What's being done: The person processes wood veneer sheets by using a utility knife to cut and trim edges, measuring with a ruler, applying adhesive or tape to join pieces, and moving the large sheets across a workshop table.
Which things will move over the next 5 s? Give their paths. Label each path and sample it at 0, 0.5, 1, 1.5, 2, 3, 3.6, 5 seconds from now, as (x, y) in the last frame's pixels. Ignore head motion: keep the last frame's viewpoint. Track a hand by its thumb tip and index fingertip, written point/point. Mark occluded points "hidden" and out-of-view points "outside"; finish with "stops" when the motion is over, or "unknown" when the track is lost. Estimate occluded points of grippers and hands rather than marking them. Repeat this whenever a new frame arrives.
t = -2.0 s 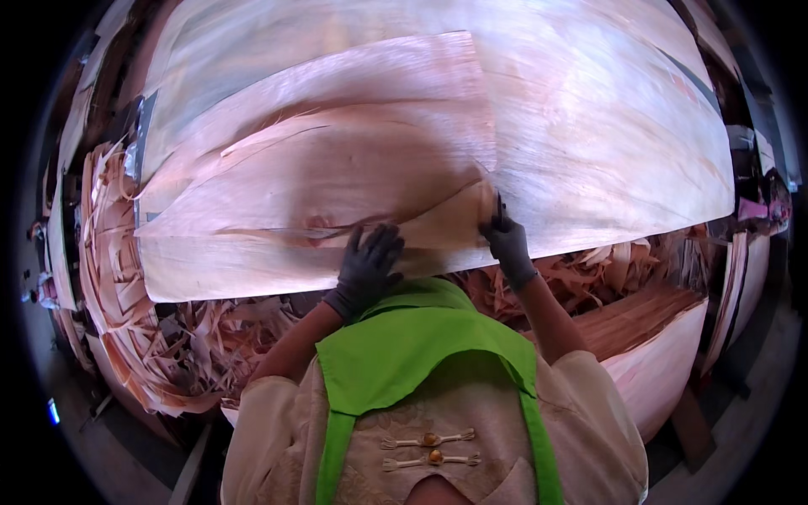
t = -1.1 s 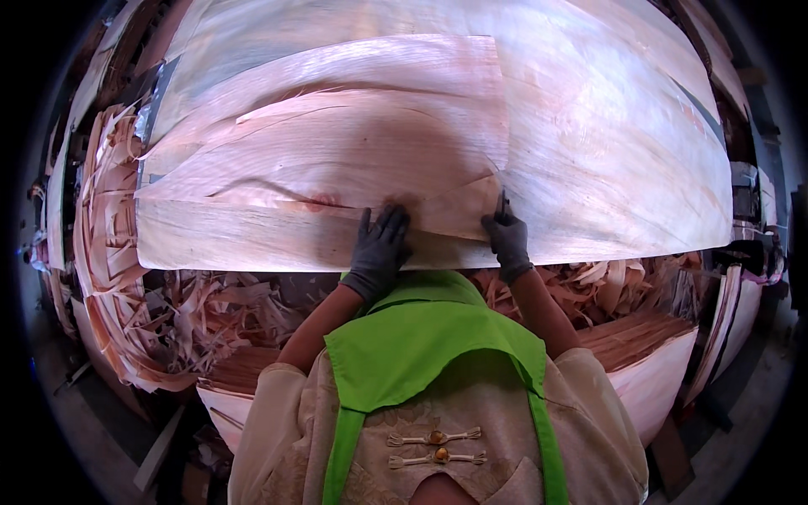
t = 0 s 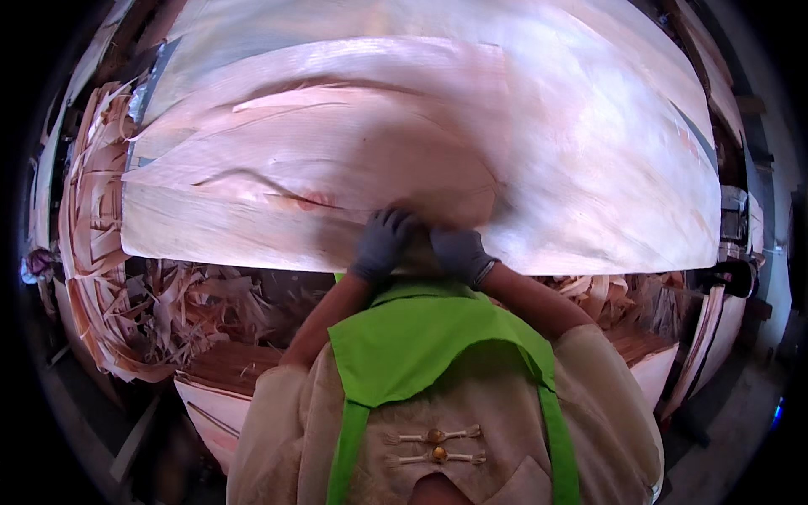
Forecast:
black utility knife: (429, 229) (492, 227) (468, 208) (468, 209) (492, 251) (478, 200) (502, 197) (489, 186)
tapered pink veneer piece: (341, 157) (344, 164) (345, 158) (349, 161) (351, 161) (346, 158) (340, 155) (317, 162)
left hand: (407, 232)/(410, 221) (415, 235)/(431, 220) (418, 236)/(433, 218) (451, 220)/(458, 211) (454, 218)/(457, 211) (451, 215)/(456, 209) (449, 213)/(453, 208) (145, 248)/(143, 239)
right hand: (436, 240)/(437, 231) (510, 225)/(508, 222) (475, 226)/(481, 222) (475, 228)/(479, 215) (499, 266)/(501, 252) (481, 213)/(492, 206) (489, 211)/(482, 209) (473, 197)/(467, 200)

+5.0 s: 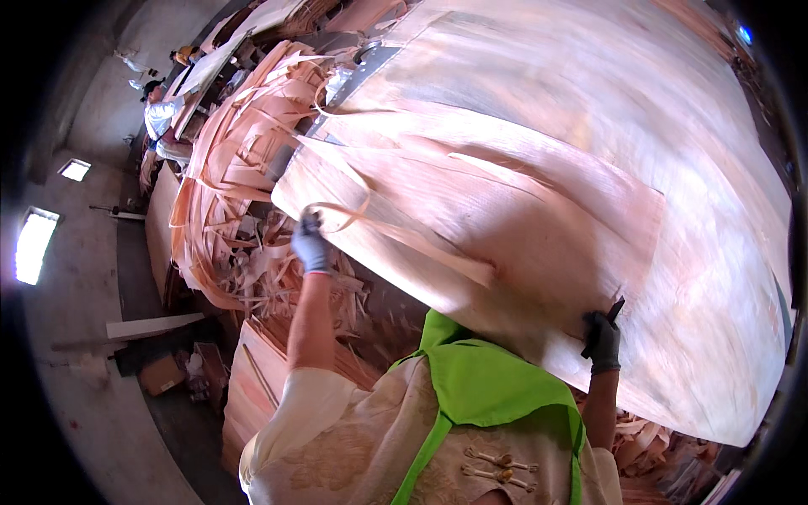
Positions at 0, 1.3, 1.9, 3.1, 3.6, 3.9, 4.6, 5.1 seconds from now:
black utility knife: (614, 311) (613, 319) (612, 316) outside outside outside outside (420, 145)
tapered pink veneer piece: (486, 227) (494, 249) (503, 242) (432, 197) stops
wide pink veneer sheet: (511, 151) (532, 167) (537, 48) (497, 102) stops
white perforated tape strip: hidden hidden outside outside outside outside outside (340, 52)
left hand: (308, 214)/(308, 206) (509, 123)/(514, 113) (485, 73)/(505, 61) unknown
right hand: (598, 315)/(592, 316) (602, 318)/(589, 322) (600, 319)/(590, 323) outside outside outside outside (388, 138)/(391, 141)

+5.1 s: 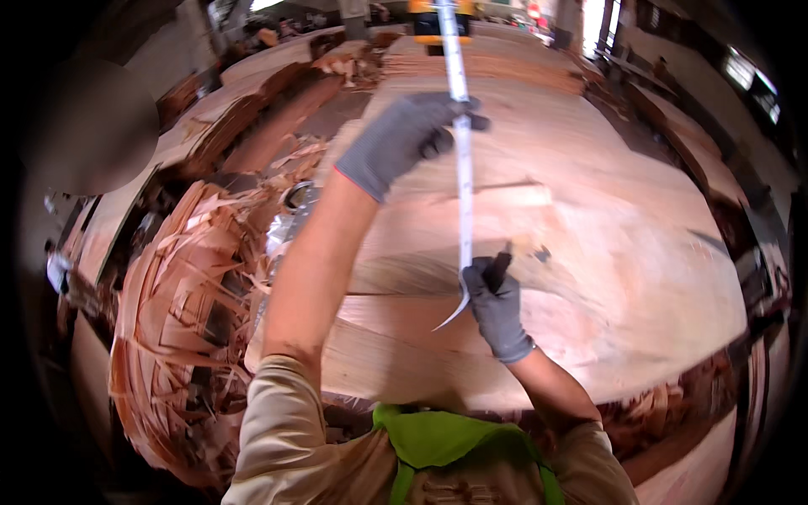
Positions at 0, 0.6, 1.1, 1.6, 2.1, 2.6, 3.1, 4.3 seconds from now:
black utility knife: (499, 269) (560, 405) (582, 429) (569, 371) (563, 381) (586, 408) (601, 366) (605, 335)
white perforated tape strip: (463, 202) (543, 392) (574, 415) (555, 369) (548, 383) (573, 395) (583, 376) (592, 331)
left hand: (454, 105)/(470, 108) (570, 346)/(573, 322) (569, 375)/(572, 364) (524, 368)/(533, 360) (530, 371)/(547, 368) (531, 371)/(547, 373) (571, 361)/(588, 363) (573, 341)/(585, 336)
right hand: (470, 270)/(467, 273) (551, 412)/(547, 404) (575, 428)/(569, 426) (556, 373)/(550, 375) (552, 384)/(549, 382) (576, 403)/(572, 404) (590, 367)/(586, 367) (595, 336)/(590, 337)

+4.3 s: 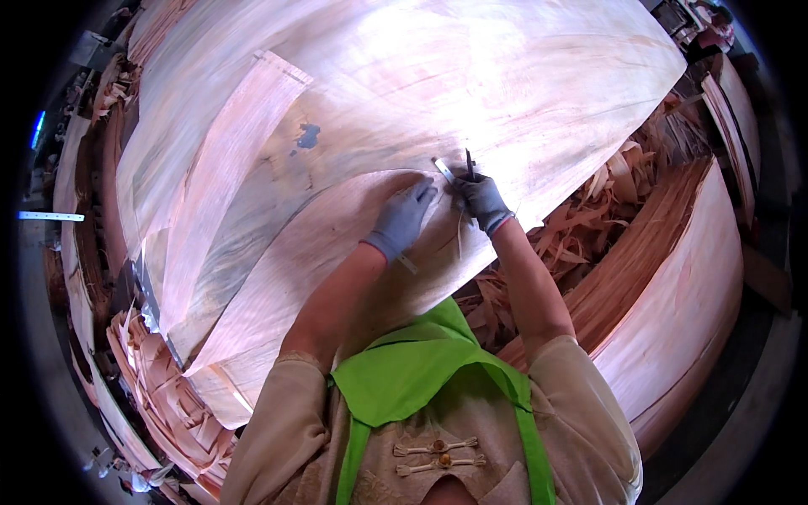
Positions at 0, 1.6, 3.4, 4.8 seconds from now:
black utility knife: (470, 165) (441, 241) (357, 288) hidden
white perforated tape strip: (446, 173) (408, 246) (336, 310) (333, 314)
left hand: (422, 208)/(436, 190) (391, 220)/(397, 201) (350, 343)/(341, 321) (298, 350)/(270, 337)
right hand: (453, 177)/(450, 180) (422, 250)/(422, 256) (350, 304)/(352, 295) (546, 212)/(538, 223)

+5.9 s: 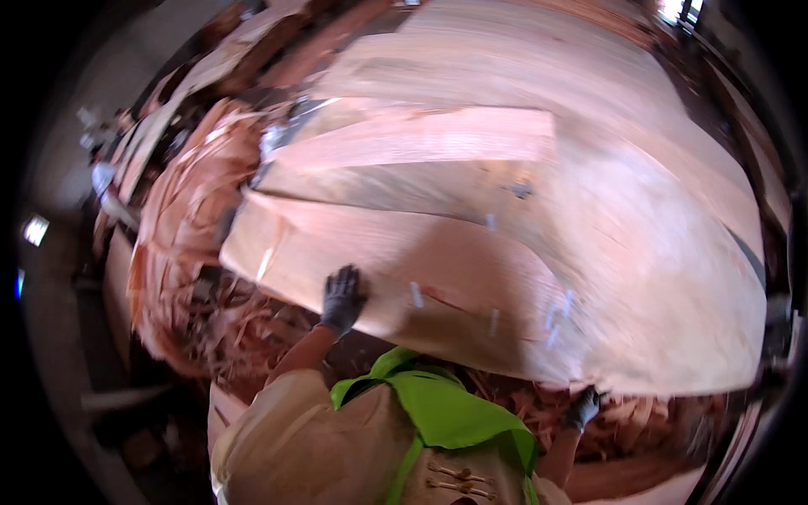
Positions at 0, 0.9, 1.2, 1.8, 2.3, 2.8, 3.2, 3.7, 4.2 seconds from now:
black utility knife: hidden hidden hidden (615, 241) (598, 288) (561, 233) (705, 229) (656, 168) (563, 203)
wide pink veneer sheet: (423, 138) (423, 152) (426, 163) (432, 137) (520, 66) (582, 78) (606, 87) (508, 131) (450, 195)
left hand: (365, 298)/(355, 269) (427, 189)/(427, 167) (437, 171)/(442, 162) (431, 121)/(430, 121) (532, 12)/(529, 11) unknown

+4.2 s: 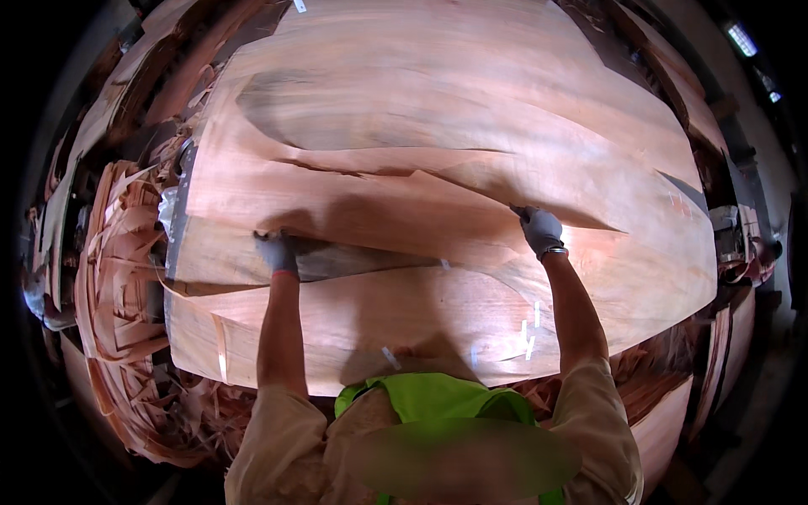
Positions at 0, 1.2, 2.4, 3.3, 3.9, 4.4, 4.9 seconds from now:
black utility knife: (519, 211) hidden (411, 204) (412, 230) (525, 233) (547, 218) (635, 327)
wide pink veneer sheet: (385, 202) (394, 206) (384, 204) (408, 207) stops
narrow jagged veneer offcut: hidden hidden (533, 198) (533, 198) (533, 198) (576, 207) (620, 278)
left hand: (279, 226)/(256, 227) (384, 206)/(369, 179) (386, 204)/(377, 182) (399, 220)/(394, 193) (401, 224)/(405, 204) stops
right hand: (523, 217)/(526, 214) (395, 189)/(396, 188) (418, 218)/(419, 209) (427, 241)/(421, 233) (531, 234)/(521, 233) (551, 225)/(556, 218) (631, 332)/(632, 331)

